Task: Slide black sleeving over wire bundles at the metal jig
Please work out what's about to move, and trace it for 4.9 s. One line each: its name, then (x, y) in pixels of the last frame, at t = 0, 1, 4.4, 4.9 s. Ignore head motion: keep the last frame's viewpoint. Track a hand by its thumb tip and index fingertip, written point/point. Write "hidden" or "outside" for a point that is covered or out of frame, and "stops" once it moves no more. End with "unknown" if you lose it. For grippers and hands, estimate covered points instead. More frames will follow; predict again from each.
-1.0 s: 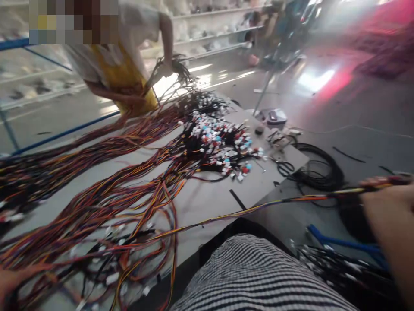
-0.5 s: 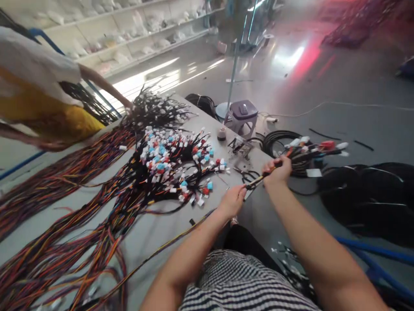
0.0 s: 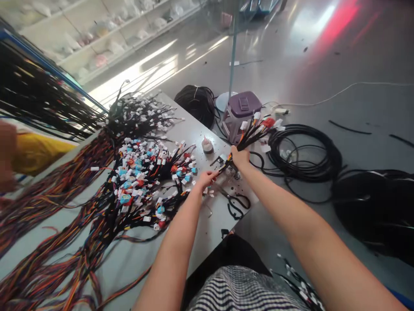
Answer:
multicolored wire harness with connectors: (223, 167) (224, 165) outside (139, 290)
left hand: (219, 170)/(217, 177) (220, 172)/(221, 172) outside unknown
right hand: (231, 144)/(231, 150) (215, 209)/(214, 212) unknown

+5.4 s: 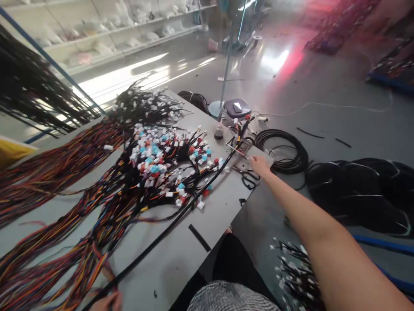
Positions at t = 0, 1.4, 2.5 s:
multicolored wire harness with connectors: (184, 210) (239, 139) (230, 149)
thin metal jig lever: (239, 152) (231, 175) (231, 175)
left hand: (135, 279)/(138, 279) (236, 142)/(234, 154) (225, 144)/(231, 156)
right hand: (252, 158)/(250, 163) (240, 130)/(240, 130) (247, 175)/(252, 181)

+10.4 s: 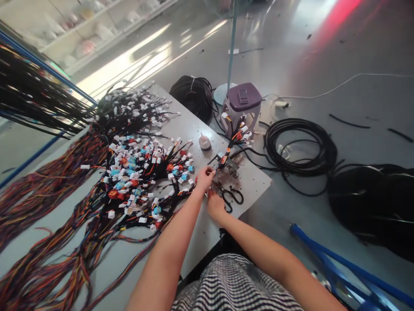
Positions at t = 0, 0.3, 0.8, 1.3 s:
thin metal jig lever: (208, 194) (210, 202) (236, 189) (235, 192)
right hand: (211, 201)/(209, 194) (213, 207)/(211, 203) (242, 196)/(239, 194) (241, 198)/(238, 196)

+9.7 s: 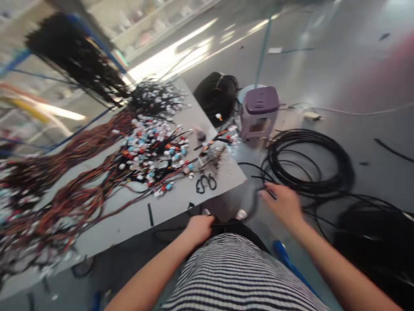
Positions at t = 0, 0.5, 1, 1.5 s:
long coiled black sleeving: (301, 168) (246, 187) (196, 192) (209, 185)
left hand: (211, 229)/(213, 224) (146, 233)/(152, 231) (129, 223)/(136, 221) (157, 208)/(162, 208)
right hand: (263, 193)/(264, 187) (263, 195)/(269, 193) (187, 206)/(198, 205) (169, 214)/(174, 208)

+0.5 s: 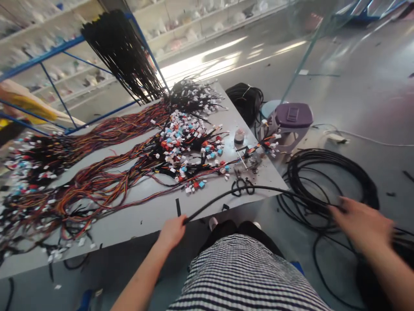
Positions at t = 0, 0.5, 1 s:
long coiled black sleeving: (317, 190) (259, 187) (276, 181)
left hand: (183, 225)/(188, 224) (167, 211)/(173, 210) (199, 200)/(202, 201)
right hand: (329, 202)/(332, 203) (241, 201)/(247, 204) (224, 206)/(222, 202)

